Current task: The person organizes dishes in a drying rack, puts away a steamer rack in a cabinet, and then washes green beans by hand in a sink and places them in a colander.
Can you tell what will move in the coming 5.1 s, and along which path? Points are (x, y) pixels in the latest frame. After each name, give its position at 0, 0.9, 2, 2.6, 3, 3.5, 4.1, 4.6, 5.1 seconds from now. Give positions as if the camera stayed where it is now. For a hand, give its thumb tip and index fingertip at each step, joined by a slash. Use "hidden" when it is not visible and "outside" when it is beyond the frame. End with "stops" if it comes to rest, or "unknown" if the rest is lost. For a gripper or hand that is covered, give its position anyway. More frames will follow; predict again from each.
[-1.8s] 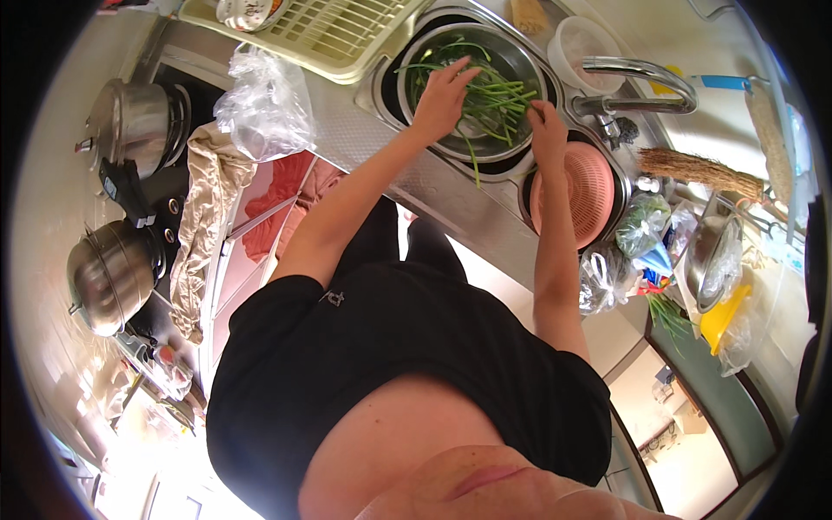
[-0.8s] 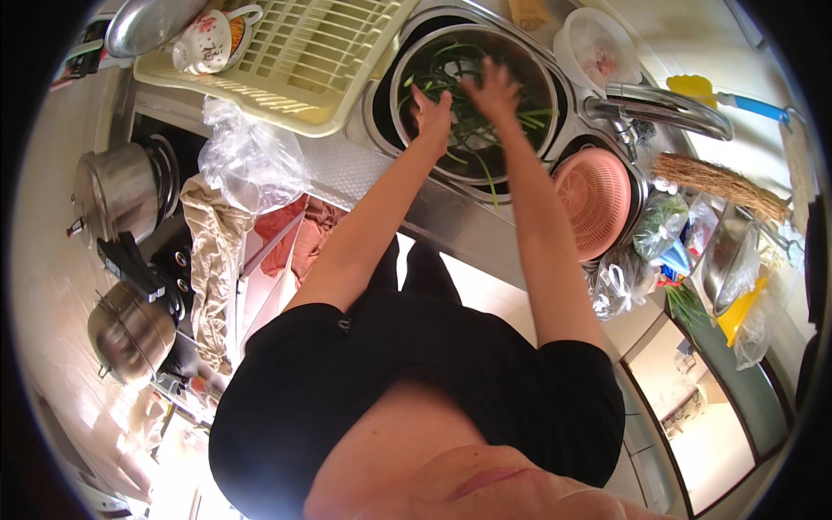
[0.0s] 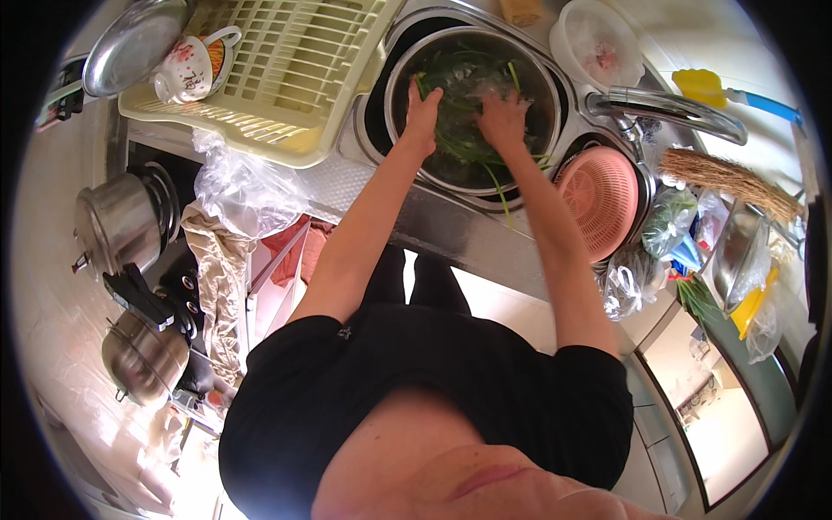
bunch of long green beans (stalks): (464, 110) (461, 104) (469, 107) (471, 114) (466, 114) (440, 99) (450, 107) (468, 121) (482, 102)
left hand: (440, 93)/(416, 83) (442, 60)/(461, 68) (478, 146)/(491, 136) (436, 94)/(423, 91) (442, 86)/(417, 80) (439, 77)/(455, 87) (436, 63)/(456, 76) (445, 95)/(429, 96) (480, 80)/(477, 88)
right hand: (464, 123)/(468, 94) (450, 97)/(469, 78) (494, 155)/(498, 154) (498, 86)/(513, 79) (480, 103)/(498, 89) (442, 95)/(452, 87) (447, 95)/(449, 79) (495, 89)/(512, 75) (493, 88)/(504, 94)

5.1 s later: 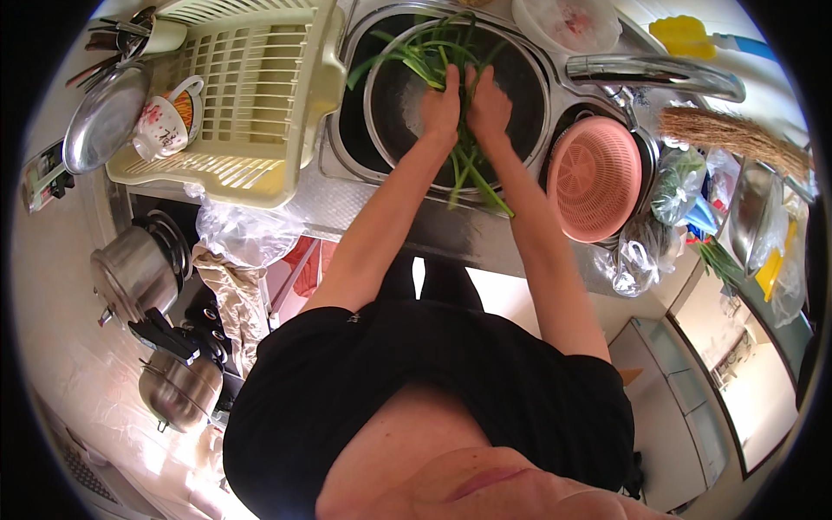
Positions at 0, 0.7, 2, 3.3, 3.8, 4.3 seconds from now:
bunch of long green beans (stalks): (458, 91) (438, 77) (512, 116) (591, 170) (591, 170) (594, 178)
left hand: (451, 69)/(452, 76) (425, 114)/(403, 99) (531, 134)/(504, 100) (460, 147)/(458, 140) (566, 188)/(579, 161) (551, 184)/(534, 150)
right hand: (466, 75)/(480, 78) (461, 123)/(452, 100) (526, 126)/(541, 90) (626, 173)/(628, 163) (621, 164)/(637, 157) (644, 186)/(645, 178)

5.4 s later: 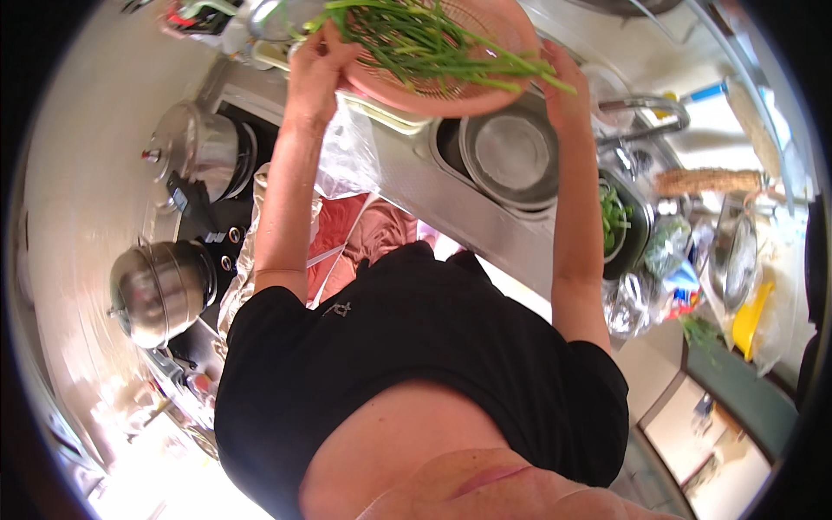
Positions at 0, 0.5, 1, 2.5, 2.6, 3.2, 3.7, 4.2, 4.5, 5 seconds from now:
bunch of long green beans (stalks): (422, 45) (440, 45) (477, 56) (468, 52) (469, 51) (488, 56) (480, 81) (534, 126) (549, 121) (563, 138)
pink plastic colander: (435, 45) (461, 55) (498, 65) (488, 55) (489, 54) (512, 64) (508, 92) (534, 130) (543, 149) (526, 96)
large steel basin: (511, 153) (514, 149) (518, 151) (541, 162) (544, 162) (560, 170) (563, 153) (578, 157) stops
left hand: (353, 43)/(349, 29) (371, 40)/(365, 21) (415, 35)/(403, 16) (397, 33)/(390, 14) (395, 33)/(388, 15) (411, 26)/(403, 5) (420, 63)/(409, 34) (487, 108)/(477, 82) (514, 126)/(508, 110) (508, 108)/(517, 79)
right hand: (555, 55)/(540, 46) (552, 189)/(570, 184) (496, 215)/(505, 202) (567, 147)/(562, 137) (570, 148)/(566, 138) (571, 172)/(569, 160) (519, 197)/(516, 192) (558, 175)/(561, 155) (491, 123)/(531, 98) (521, 140)/(545, 131)

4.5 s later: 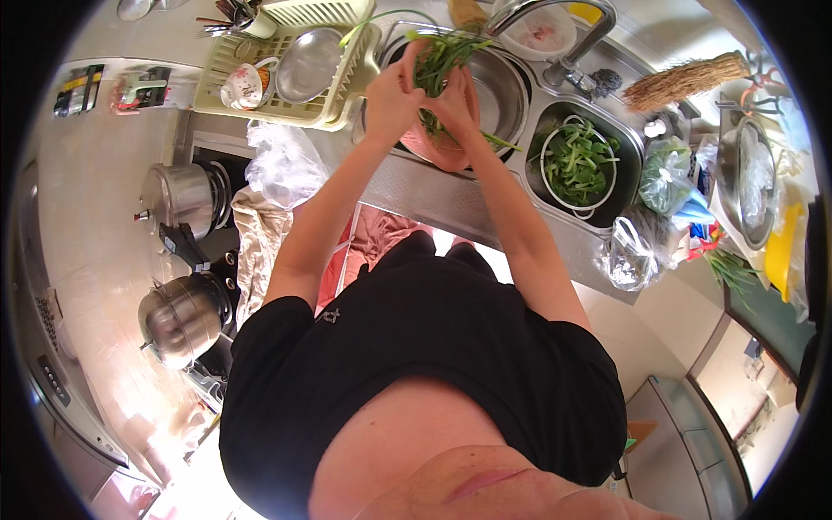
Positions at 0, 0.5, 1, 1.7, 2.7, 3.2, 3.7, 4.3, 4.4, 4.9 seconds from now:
bunch of long green beans (stalks): (442, 71) (474, 85) (465, 98) (444, 81) stops
pink plastic colander: (439, 104) (393, 59) (404, 56) (412, 97) (423, 124) (481, 148) (458, 150) (439, 139) (441, 141) (472, 169)
small steel plate: (309, 64) (309, 64) (309, 64) (309, 64) (309, 64) (319, 64) (287, 48) (233, 79) stops
left hand: (421, 89)/(413, 74) (410, 73)/(404, 42) (369, 67)/(361, 25) (351, 116)/(335, 96) (363, 138)/(355, 121) (332, 105)/(331, 91) (275, 58)/(279, 50) (210, 96)/(212, 90) (214, 92)/(217, 87) (216, 96)/(202, 100)
right hand: (411, 93)/(448, 52) (458, 97)/(488, 81) (443, 117)/(465, 92) (587, 95)/(594, 88) (521, 143)/(512, 128) (524, 206)/(532, 180) (491, 216)/(507, 187) (477, 201)/(495, 170) (479, 205)/(497, 175) (505, 242)/(514, 221)

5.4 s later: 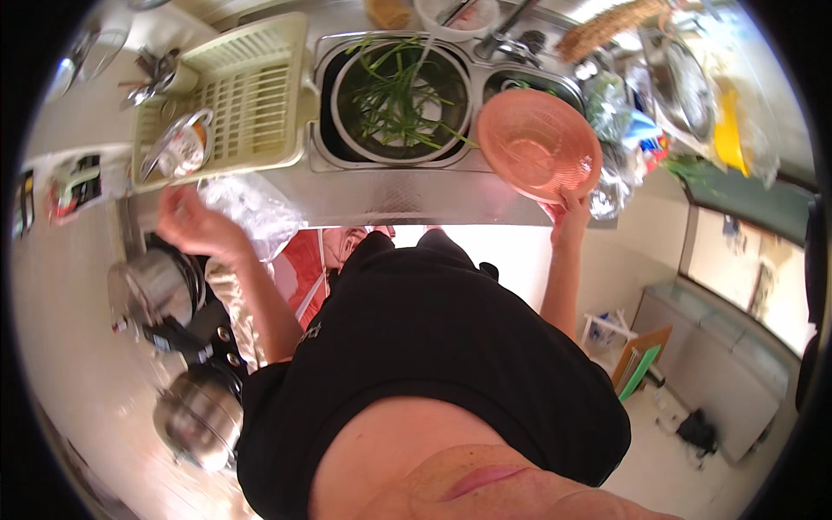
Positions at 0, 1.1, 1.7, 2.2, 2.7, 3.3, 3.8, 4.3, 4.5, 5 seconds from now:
bunch of long green beans (stalks): (397, 99) (406, 108) (400, 112) (407, 107) (420, 114) (418, 118) (407, 108) (403, 112) (398, 118) (398, 125)
pink plastic colander: (538, 146) (541, 163) (530, 136) (526, 128) (541, 128) stops
left hand: (185, 187)/(173, 186) (400, 116)/(409, 103) (409, 125)/(412, 101) (402, 126)/(393, 108) (419, 99)/(417, 87) (398, 121)/(389, 98) (381, 133)/(360, 119) (377, 106)/(354, 114) (379, 106)/(371, 117) (380, 117)/(361, 116)
right hand: (565, 187)/(571, 178) (573, 203)/(576, 191) (555, 173)/(562, 173) (542, 162)/(549, 158) (517, 152)/(511, 141) (474, 123)/(469, 103) (482, 127)/(477, 111) (411, 89)/(428, 69) (389, 109)/(400, 92) (422, 114)/(412, 104)

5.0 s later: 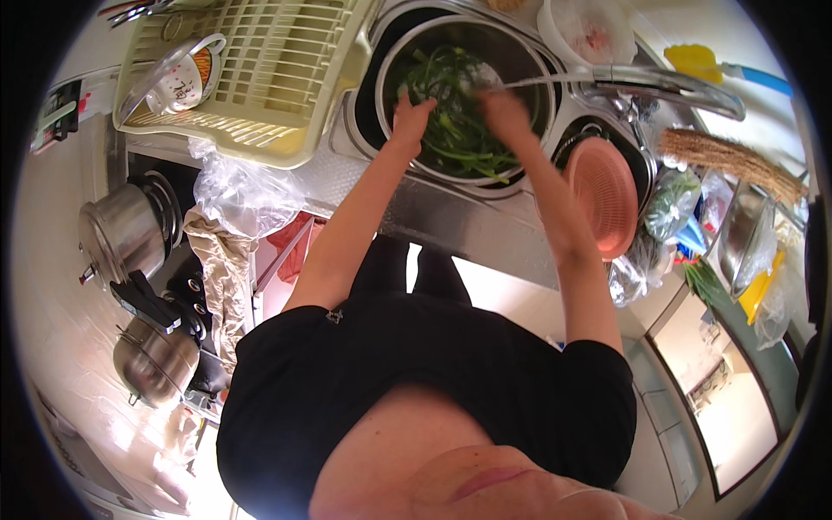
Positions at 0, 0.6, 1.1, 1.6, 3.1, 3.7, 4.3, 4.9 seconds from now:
bunch of long green beans (stalks): (452, 114) (467, 108) (473, 119) (457, 105) (461, 111) stops
left hand: (438, 102)/(414, 86) (481, 134)/(482, 119) (477, 104)/(476, 90) (450, 82)/(450, 95) (443, 97)/(413, 83) (438, 121)/(416, 102) (419, 126)/(409, 110) (413, 131)/(405, 117)
right hand: (483, 112)/(477, 94) (538, 148)/(542, 139) (512, 94)/(514, 88) (455, 77)/(457, 77) (489, 120)/(499, 100) (520, 194)/(529, 174) (490, 191)/(495, 171) (487, 200)/(492, 182)

